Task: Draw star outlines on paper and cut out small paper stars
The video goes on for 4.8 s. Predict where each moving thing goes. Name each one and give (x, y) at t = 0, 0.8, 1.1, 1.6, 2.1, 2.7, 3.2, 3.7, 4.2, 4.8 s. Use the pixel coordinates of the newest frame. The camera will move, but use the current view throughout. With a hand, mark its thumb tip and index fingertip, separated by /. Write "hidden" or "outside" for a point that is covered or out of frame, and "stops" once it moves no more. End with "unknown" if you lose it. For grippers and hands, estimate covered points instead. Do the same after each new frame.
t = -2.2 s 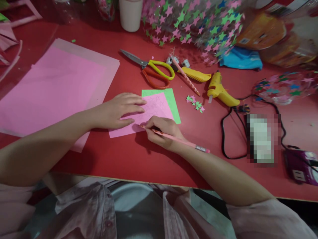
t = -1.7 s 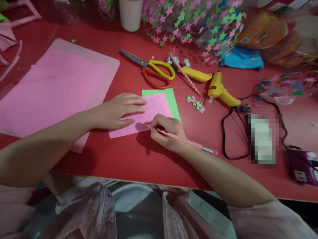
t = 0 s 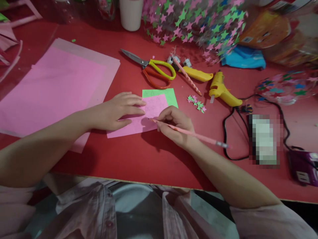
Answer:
pink pencil with eraser: (190, 133) (186, 131) (187, 129) (191, 129) (193, 128) (186, 133) (182, 136) (191, 134) (191, 137) (186, 142)
left hand: (132, 120)/(146, 116) (130, 120)/(144, 122) (130, 120)/(145, 122) (130, 119)/(145, 121) (130, 119)/(144, 121) (130, 119)/(143, 122) (130, 121)/(144, 122) (130, 120)/(145, 121) (131, 120)/(144, 122) (130, 120)/(142, 122)
right hand: (158, 122)/(160, 124) (155, 128)/(157, 131) (155, 124)/(158, 126) (158, 125)/(161, 127) (160, 127)/(163, 129) (155, 128)/(157, 130) (153, 128)/(154, 130) (158, 125)/(161, 127) (158, 128)/(160, 130) (154, 133)/(156, 136)

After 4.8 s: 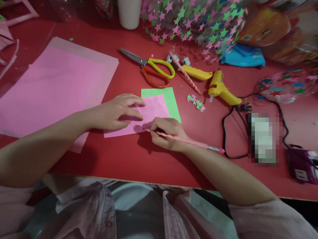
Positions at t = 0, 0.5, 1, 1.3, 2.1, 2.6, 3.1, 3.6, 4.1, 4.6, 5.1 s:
pink pencil with eraser: (185, 141) (201, 123) (191, 128) (191, 128) (193, 128) (197, 127) (192, 129) (186, 133) (194, 132) (195, 133) (191, 139)
right hand: (153, 132)/(155, 136) (162, 114)/(167, 116) (158, 126)/(161, 128) (158, 126)/(160, 128) (158, 122)/(164, 124) (160, 125)/(165, 126) (158, 126)/(161, 127) (155, 126)/(156, 128) (159, 123)/(165, 125) (160, 124)/(165, 126) (157, 129)/(159, 132)

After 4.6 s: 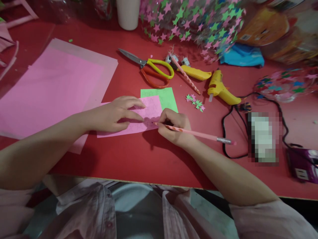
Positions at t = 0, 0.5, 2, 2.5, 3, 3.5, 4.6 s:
pink pencil with eraser: (195, 133) (190, 139) (197, 125) (196, 126) (196, 126) (203, 124) (195, 129)
left hand: (129, 121)/(144, 122) (129, 121)/(143, 122) (134, 128)/(148, 124) stops
right hand: (160, 124)/(165, 126) (157, 130)/(159, 132) (164, 124)/(166, 126) (163, 124)/(166, 127) (161, 119)/(166, 122) (166, 123)/(171, 124) (162, 124)/(165, 126)

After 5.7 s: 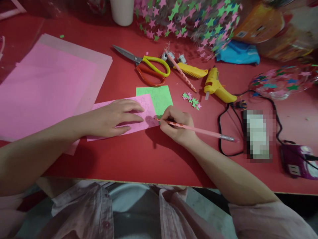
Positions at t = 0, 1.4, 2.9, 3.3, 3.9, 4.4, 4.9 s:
pink pencil with eraser: (197, 130) (196, 121) (172, 133) (171, 124) (187, 62) (186, 57) (186, 57)
small pink paper strip: hidden (124, 118) (124, 121) (128, 120) (131, 120) stops
light green paper square: (158, 99) (158, 99) (159, 113) (169, 122) (178, 126) (178, 126) (171, 123)
right hand: (160, 120)/(166, 123) (167, 108)/(162, 106) (162, 113)/(154, 110) (172, 109)/(166, 100) (195, 78)/(188, 79) (160, 96)/(155, 91) (160, 106)/(156, 92)

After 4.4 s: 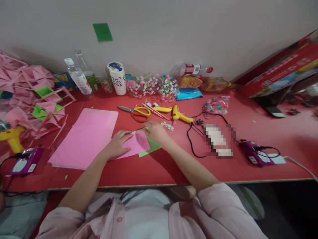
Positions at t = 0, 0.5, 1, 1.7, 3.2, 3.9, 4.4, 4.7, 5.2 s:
light green paper square: (152, 144) (151, 142) (155, 121) (133, 131) (147, 120) (140, 125) (139, 124) (137, 124) (127, 115)
scissors with yellow and orange handles: (134, 110) (134, 110) (134, 110) (134, 110) (177, 112) (167, 115) (161, 114) (156, 115) (159, 119)
left hand: (131, 148)/(134, 135) (131, 147)/(134, 135) (131, 146)/(134, 133) (128, 129)/(128, 126) (127, 130)/(138, 124) (140, 133)/(140, 135) (140, 131)/(139, 132) (140, 132)/(138, 135) (130, 123)/(130, 127)
right hand: (145, 128)/(142, 126) (148, 133)/(144, 126) (159, 113)/(159, 112) (146, 117)/(144, 117) (160, 122)/(165, 120) (153, 127)/(159, 124) (151, 129)/(156, 125) (150, 129)/(155, 126) (151, 129)/(156, 129)

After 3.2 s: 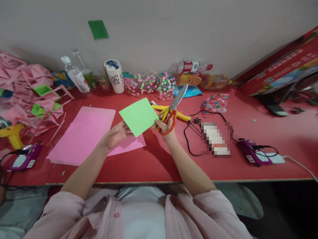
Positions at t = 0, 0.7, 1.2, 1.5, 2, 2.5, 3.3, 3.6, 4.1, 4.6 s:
light green paper square: (139, 117) (134, 123) (132, 121) (131, 122) (121, 113) (104, 107) (111, 109) stops
scissors with yellow and orange handles: (172, 110) (163, 112) (155, 112) (151, 113) (154, 116) (145, 130) stops
left hand: (121, 127)/(133, 122) (136, 131)/(136, 133) (136, 129)/(135, 130) (136, 130)/(134, 133) (126, 121)/(126, 125) (114, 115)/(114, 118) (119, 118)/(120, 123) stops
right hand: (155, 120)/(161, 118) (148, 125)/(155, 122) (146, 126)/(152, 123) (146, 127)/(151, 124) (146, 126)/(152, 127) (141, 137)/(149, 137) (140, 134)/(150, 138) stops

